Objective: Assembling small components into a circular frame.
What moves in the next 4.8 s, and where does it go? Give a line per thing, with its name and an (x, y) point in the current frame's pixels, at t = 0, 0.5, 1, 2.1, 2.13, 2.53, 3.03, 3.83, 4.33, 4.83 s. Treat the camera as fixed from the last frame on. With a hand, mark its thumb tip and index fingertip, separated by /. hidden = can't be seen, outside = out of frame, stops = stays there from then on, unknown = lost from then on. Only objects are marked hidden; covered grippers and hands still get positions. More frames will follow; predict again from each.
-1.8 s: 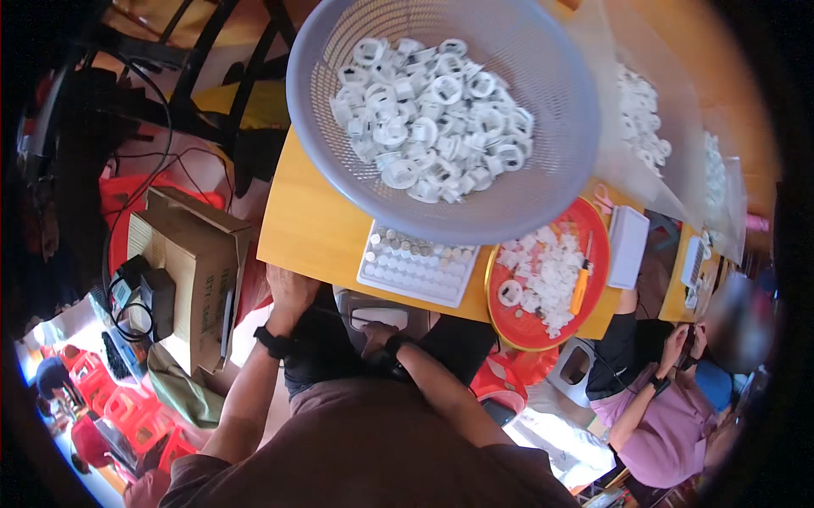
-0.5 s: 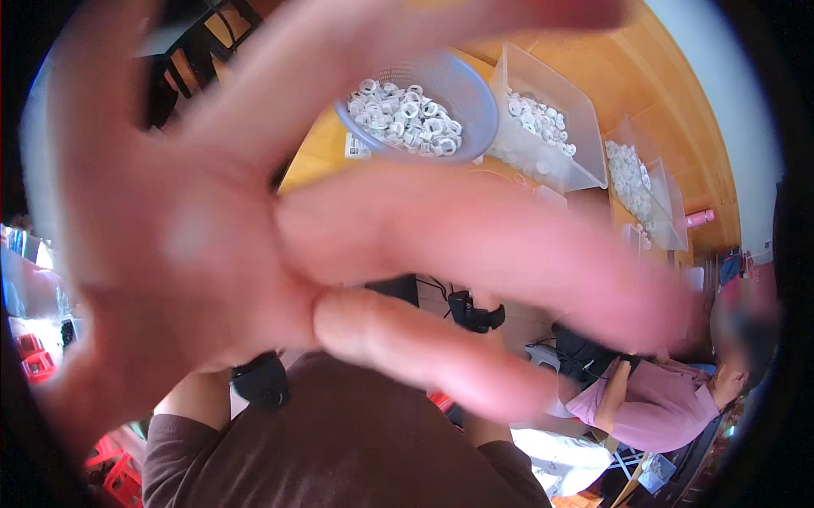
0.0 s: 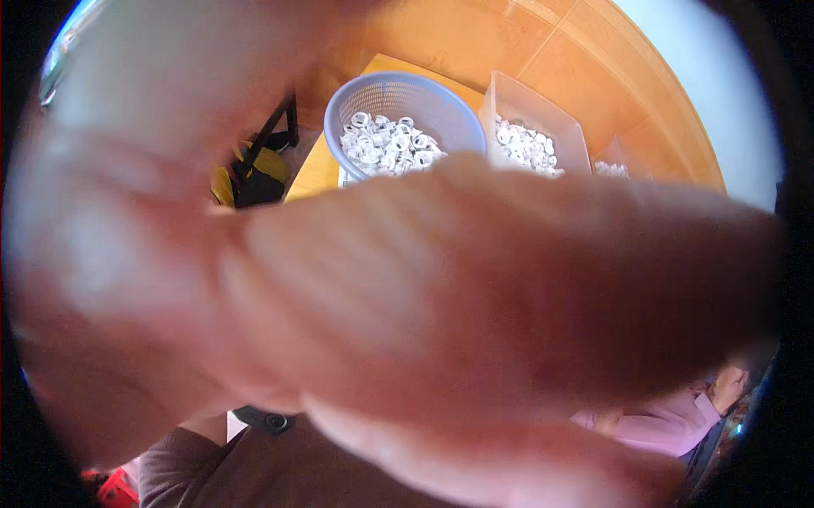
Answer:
left hand: (442, 321)/outside (372, 277)/(387, 265) (375, 279)/(394, 281) (388, 276)/(407, 280) (387, 277)/(407, 280) (391, 280)/(406, 284) (395, 282)/(409, 286) (384, 280)/(401, 284) (390, 281)/(407, 286) (393, 283)/(406, 289)
right hand: (465, 272)/(463, 267) (405, 289)/(402, 285) (444, 285)/(447, 279) (411, 296)/(413, 289) (410, 296)/(413, 289) (403, 302)/(402, 295) (409, 303)/(409, 294) (477, 286)/(481, 287) (416, 300)/(417, 292) (405, 309)/(403, 299)

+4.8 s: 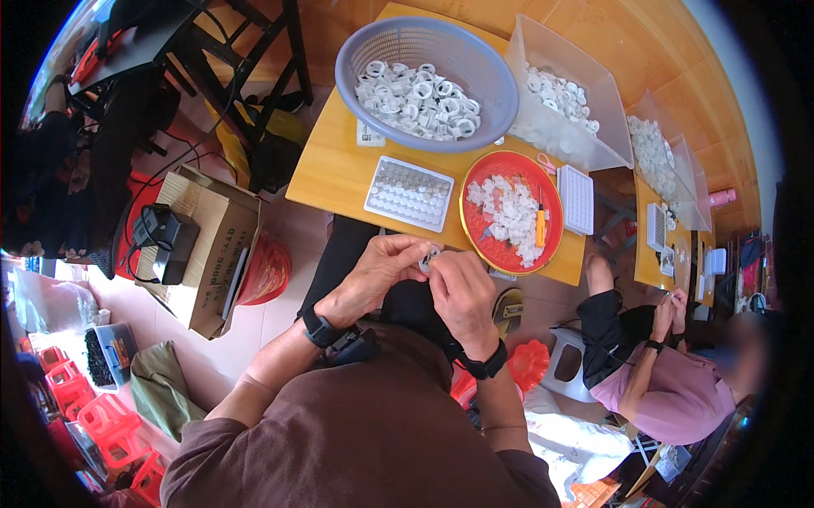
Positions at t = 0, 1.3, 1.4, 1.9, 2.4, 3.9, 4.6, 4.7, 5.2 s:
white circular plastic frame: (429, 260) (431, 265) (431, 263) (425, 263) (414, 251) (420, 255) stops
small white plastic cover: hidden hidden hidden hidden (491, 230) (432, 255) (422, 258) (422, 259) hidden
left hand: (426, 243)/(440, 248) (429, 252)/(442, 254) (428, 249)/(442, 252) (421, 247)/(435, 252) (403, 236)/(421, 241) (410, 237)/(427, 239) (412, 241)/(427, 246) stops
right hand: (439, 271)/(437, 261) (433, 262)/(444, 254) (435, 260)/(447, 252) (436, 255)/(446, 244) (497, 237)/(501, 227) (442, 258)/(440, 245) (433, 257)/(431, 248) stops

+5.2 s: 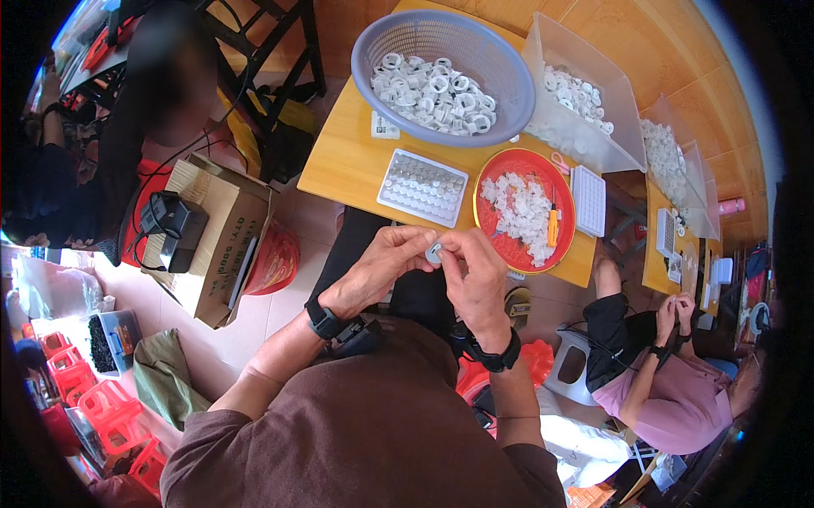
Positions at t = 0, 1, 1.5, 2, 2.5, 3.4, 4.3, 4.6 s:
white circular plastic frame: (435, 253) (450, 235) (446, 220) (445, 223) (448, 224) (457, 221) hidden hidden
left hand: (430, 238)/(445, 241) (446, 234)/(452, 228) (437, 213)/(449, 206) (438, 232)/(446, 208) (431, 233)/(439, 215) (450, 223)/(459, 207) (297, 451)/(486, 400) (203, 463)/(342, 478)
right hand: (443, 251)/(447, 242) (455, 237)/(458, 236) (451, 231)/(457, 214) (456, 230)/(459, 212) (455, 231)/(456, 217) (463, 230)/(470, 223) unknown

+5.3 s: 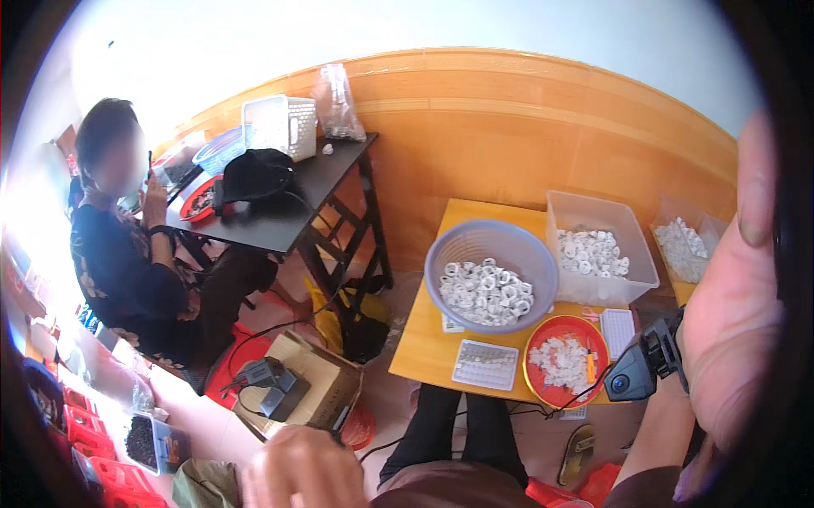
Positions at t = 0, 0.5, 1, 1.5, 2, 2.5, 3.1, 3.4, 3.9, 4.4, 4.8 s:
white circular plastic frame: hidden hidden hidden hidden hidden hidden hidden (507, 288) (474, 407) (454, 403) (458, 394)
left hand: outside outside outside outside (365, 476)/(432, 477) (377, 400)/(420, 398) (392, 394)/(426, 392) (420, 388)/(443, 390) (461, 398)/(472, 392) (446, 399)/(457, 393) (447, 388)/(461, 383)

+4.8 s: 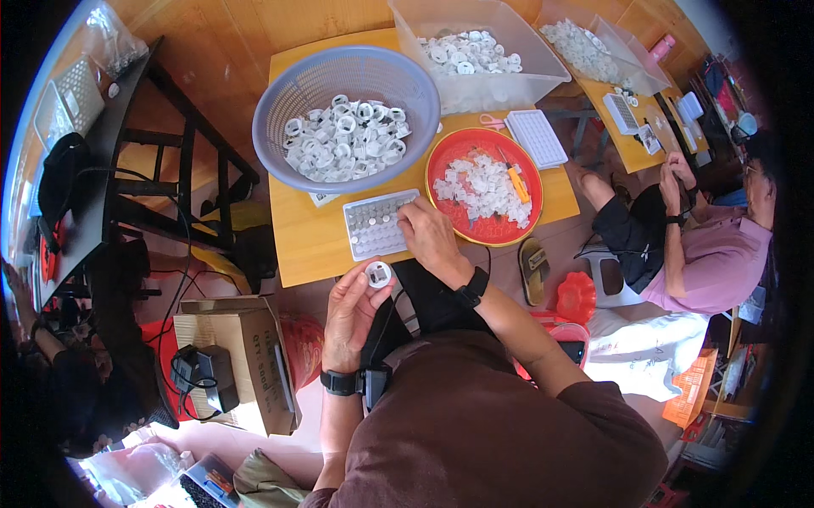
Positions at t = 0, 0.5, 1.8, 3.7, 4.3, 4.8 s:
white circular plastic frame: (378, 274) (385, 272) (362, 276) (390, 270) (405, 274) (400, 270)
left hand: (361, 275)/(374, 259) (369, 271)/(382, 256) (348, 279)/(355, 262) (379, 271)/(384, 255) (390, 272)/(397, 257) (383, 268)/(391, 253)
right hand: (404, 221)/(405, 217) (405, 264)/(400, 257) (412, 221)/(408, 215) (403, 270)/(405, 266) (411, 272)/(416, 263) (479, 213)/(479, 205)

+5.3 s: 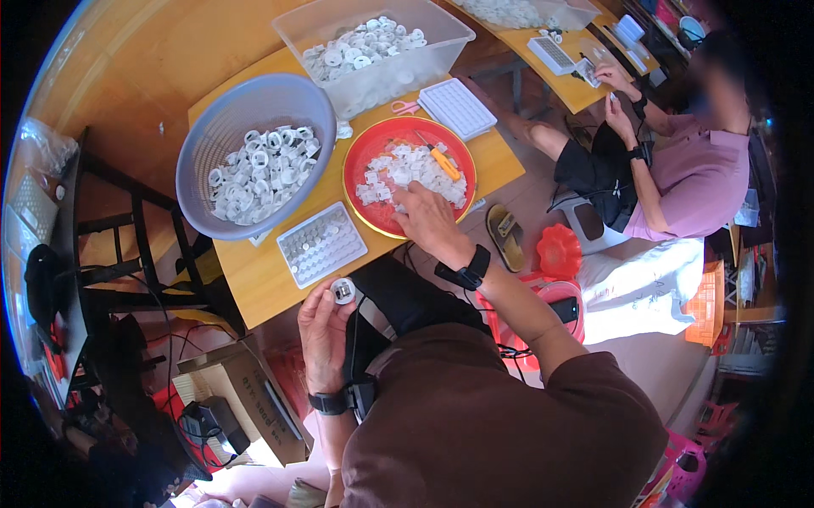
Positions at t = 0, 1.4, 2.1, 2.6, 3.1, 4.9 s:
small white plastic cover: hidden (399, 189) (341, 300) (345, 297) hidden hidden
left hand: (325, 294)/(332, 277) (327, 294)/(335, 278) (328, 297)/(337, 279) (334, 295)/(341, 277) (341, 294)/(343, 280) (352, 296)/(342, 273)
right hand: (400, 214)/(398, 200) (407, 191)/(395, 188) (354, 298)/(342, 288) (355, 295)/(343, 288) (358, 287)/(352, 274) (361, 287)/(344, 274)

